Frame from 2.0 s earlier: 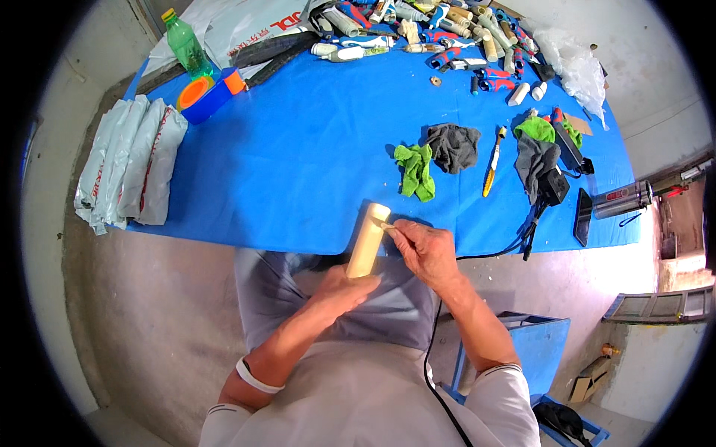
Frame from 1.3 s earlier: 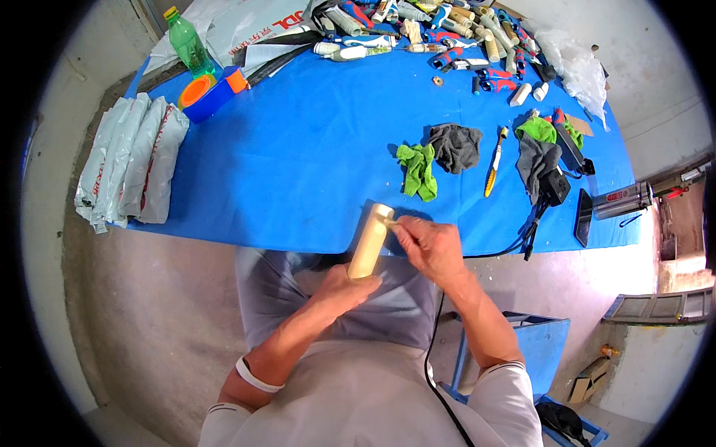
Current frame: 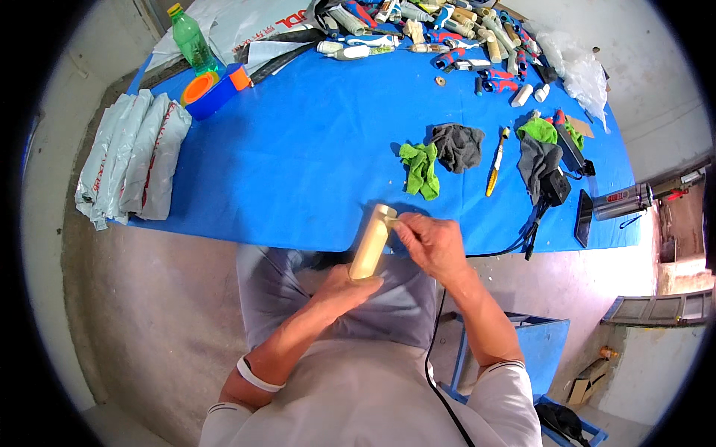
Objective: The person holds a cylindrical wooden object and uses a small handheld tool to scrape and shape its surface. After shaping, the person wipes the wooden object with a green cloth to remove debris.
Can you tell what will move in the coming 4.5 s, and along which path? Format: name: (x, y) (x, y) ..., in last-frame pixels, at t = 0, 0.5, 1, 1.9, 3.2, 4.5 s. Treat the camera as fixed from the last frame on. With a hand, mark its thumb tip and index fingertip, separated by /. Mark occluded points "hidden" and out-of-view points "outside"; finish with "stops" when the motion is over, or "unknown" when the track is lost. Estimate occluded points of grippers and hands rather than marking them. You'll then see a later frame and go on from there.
small scraper blade: (388, 219) (390, 215) (389, 218) (392, 200) (390, 219) (389, 216)
right hand: (399, 219)/(404, 216) (398, 217)/(403, 215) (398, 216)/(403, 214) (397, 218)/(404, 215) (395, 226)/(396, 236) (397, 223)/(398, 233)

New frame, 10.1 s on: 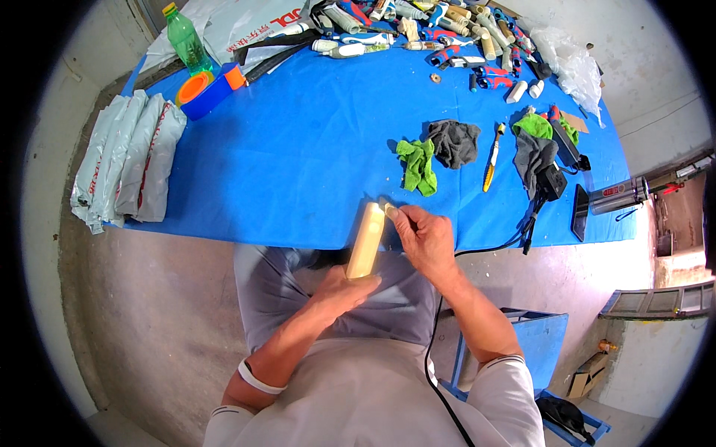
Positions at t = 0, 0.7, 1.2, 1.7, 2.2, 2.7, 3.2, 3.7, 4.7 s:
small scraper blade: (386, 207) (383, 206) (384, 207) (402, 203) (395, 207) (389, 209) (391, 211) (388, 211) (404, 200)
right hand: (393, 212)/(398, 218) (390, 212)/(396, 217) (392, 212)/(395, 219) (406, 205)/(407, 225) (400, 211)/(401, 227) (397, 213)/(398, 230) (400, 214)/(400, 232) (397, 213)/(397, 231) (407, 209)/(413, 211)

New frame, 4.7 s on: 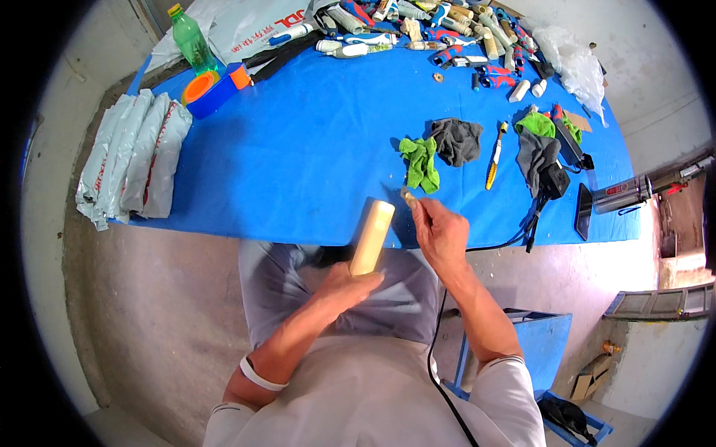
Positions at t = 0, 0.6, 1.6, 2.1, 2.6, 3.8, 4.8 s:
small scraper blade: (407, 197) (397, 205) (402, 196) (396, 189) (386, 210) (386, 215) (380, 226)
right hand: (411, 205)/(417, 207) (404, 208)/(412, 213) (405, 202)/(413, 209) (398, 202)/(408, 209) (395, 211)/(401, 213) (393, 221)/(398, 237) (393, 224)/(395, 236)

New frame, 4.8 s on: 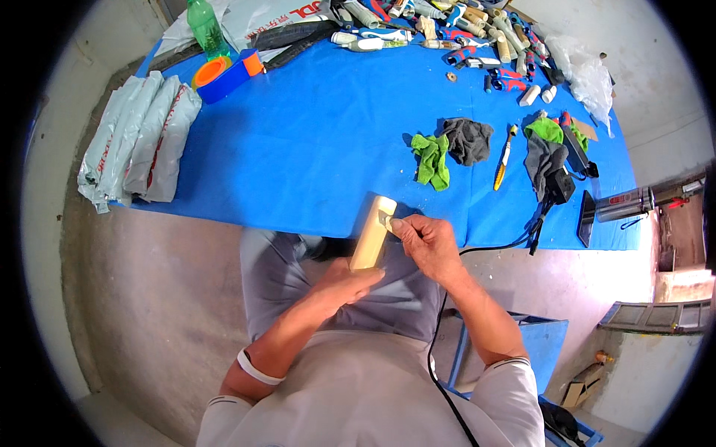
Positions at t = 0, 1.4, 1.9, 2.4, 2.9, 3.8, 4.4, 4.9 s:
pale yellow cylindrical handle: (373, 235) (369, 232) (370, 233) (371, 234) (371, 235) (367, 221) (373, 215) (377, 216)
small scraper blade: (386, 221) (392, 216) (386, 216) (386, 218) (392, 212) (384, 207) (386, 197) (391, 199)
left hand: (381, 274)/(368, 280) (381, 273)/(368, 278) (380, 274)/(369, 277) (381, 275)/(369, 279) (380, 275)/(368, 280) (382, 261)/(369, 272) (390, 251)/(376, 264) (393, 252)/(378, 265)
right hand: (399, 220)/(401, 233) (401, 214)/(407, 229) (394, 216)/(400, 230) (393, 221)/(396, 233) (399, 216)/(401, 229) (395, 208)/(402, 221) (393, 200)/(398, 210) (397, 200)/(402, 218)

